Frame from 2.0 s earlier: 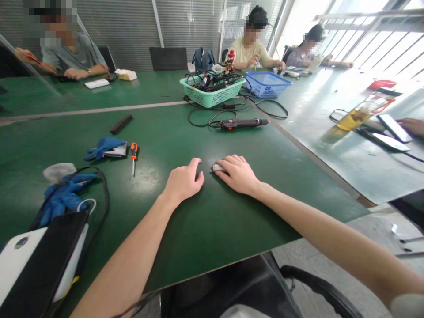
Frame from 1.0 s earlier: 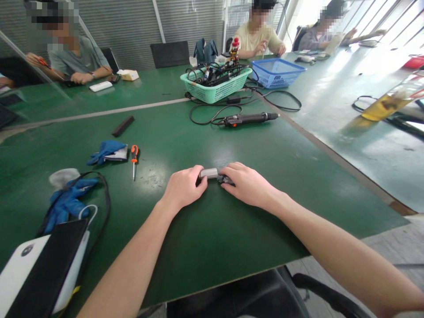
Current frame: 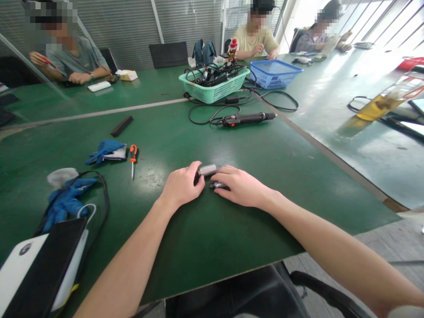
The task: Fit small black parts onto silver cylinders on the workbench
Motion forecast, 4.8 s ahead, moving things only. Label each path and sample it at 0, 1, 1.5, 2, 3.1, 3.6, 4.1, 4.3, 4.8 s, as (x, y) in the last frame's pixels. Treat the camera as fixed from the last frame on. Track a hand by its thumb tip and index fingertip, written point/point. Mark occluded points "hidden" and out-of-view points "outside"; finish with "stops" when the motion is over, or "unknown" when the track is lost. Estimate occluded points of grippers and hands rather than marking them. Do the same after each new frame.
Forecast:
small black part: (197, 178) (204, 188) stops
left hand: (201, 177)/(201, 166) (209, 188)/(206, 187) stops

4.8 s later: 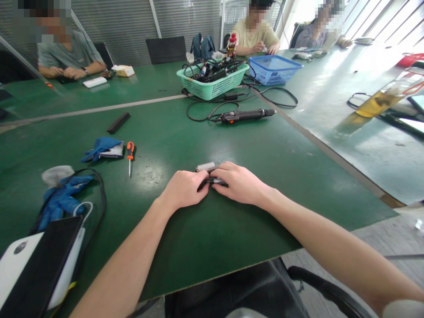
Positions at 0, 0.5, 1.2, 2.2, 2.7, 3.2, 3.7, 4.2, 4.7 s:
silver cylindrical motor: (217, 180) (216, 180) (217, 179) (270, 155) (301, 149) (300, 146) stops
silver cylindrical motor: (206, 166) (206, 166) (206, 166) (206, 166) (206, 166) (199, 162) (212, 178) stops
left hand: (206, 184)/(205, 182) (206, 184)/(204, 183) (206, 184)/(204, 183) (210, 187)/(205, 185) (208, 186)/(204, 186) (203, 185)/(200, 189) (202, 185)/(195, 187) (201, 182)/(197, 184) (202, 182)/(199, 182)
right hand: (215, 185)/(213, 181) (216, 184)/(213, 180) (216, 184)/(212, 179) (268, 157)/(259, 156) (291, 150)/(289, 140) (197, 168)/(192, 161) (211, 183)/(204, 178) stops

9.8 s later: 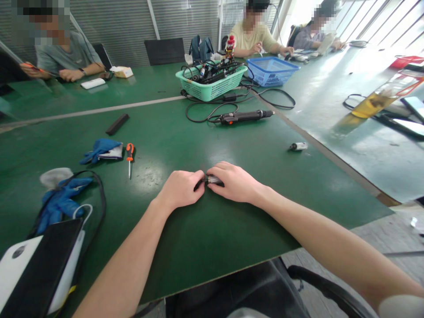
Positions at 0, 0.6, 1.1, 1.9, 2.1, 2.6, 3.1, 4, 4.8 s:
silver cylindrical motor: (298, 147) (298, 147) (298, 147) (298, 147) (298, 147) (298, 147) (298, 147) hidden (215, 169)
silver cylindrical motor: (214, 179) (214, 179) (214, 179) (214, 179) (215, 179) (215, 174) (263, 136) hidden (210, 162)
small black part: (200, 183) (200, 183) (200, 183) (200, 183) (201, 183) (201, 182) (200, 183) (197, 183) (196, 175)
left hand: (202, 183)/(199, 184) (202, 183)/(200, 184) (203, 183)/(200, 185) (203, 183)/(200, 184) (203, 183)/(200, 185) (207, 183)/(199, 183) (207, 184)/(200, 184) (199, 183)/(197, 181) (198, 175)/(195, 172)

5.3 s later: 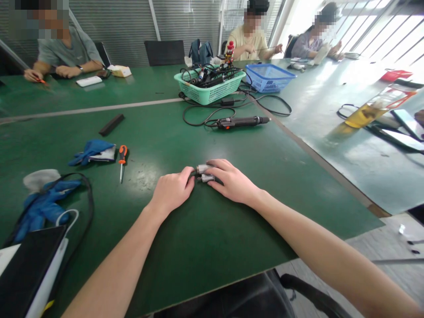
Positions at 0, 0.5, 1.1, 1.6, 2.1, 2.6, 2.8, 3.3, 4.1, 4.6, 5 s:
silver cylindrical motor: (207, 178) (212, 182) (208, 196) (210, 192) (214, 193) stops
small black part: (192, 176) (195, 178) (191, 180) (194, 192) (199, 195) stops
left hand: (192, 178)/(191, 172) (192, 181)/(199, 167) (191, 183)/(196, 166) (199, 193)/(196, 192) (202, 195)/(198, 197) (202, 194)/(198, 197) stops
right hand: (211, 182)/(204, 174) (213, 185)/(206, 177) (209, 202)/(202, 191) (210, 196)/(207, 190) stops

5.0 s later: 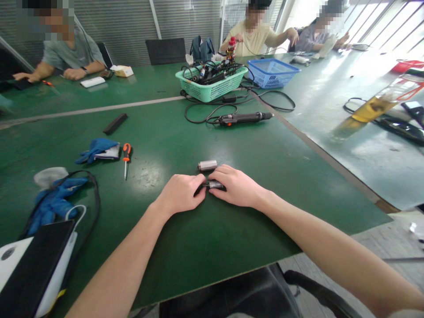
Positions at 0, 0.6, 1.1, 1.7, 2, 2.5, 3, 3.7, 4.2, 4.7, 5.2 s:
silver cylindrical motor: (215, 185) (215, 184) (216, 184) (216, 184) (216, 184) (216, 184) (218, 183) (286, 158) (306, 153) stops
silver cylindrical motor: (208, 165) (208, 165) (208, 165) (208, 165) (208, 165) (208, 165) (208, 165) (208, 165) (208, 165) (204, 167) (210, 180)
right hand: (213, 190)/(210, 184) (212, 190)/(210, 184) (213, 190)/(211, 184) (214, 189)/(212, 185) (214, 189)/(212, 185) (214, 189)/(211, 184) (214, 189)/(210, 184) (288, 158)/(276, 155) (303, 155)/(295, 142) (205, 177)/(200, 162) (208, 188)/(202, 180)

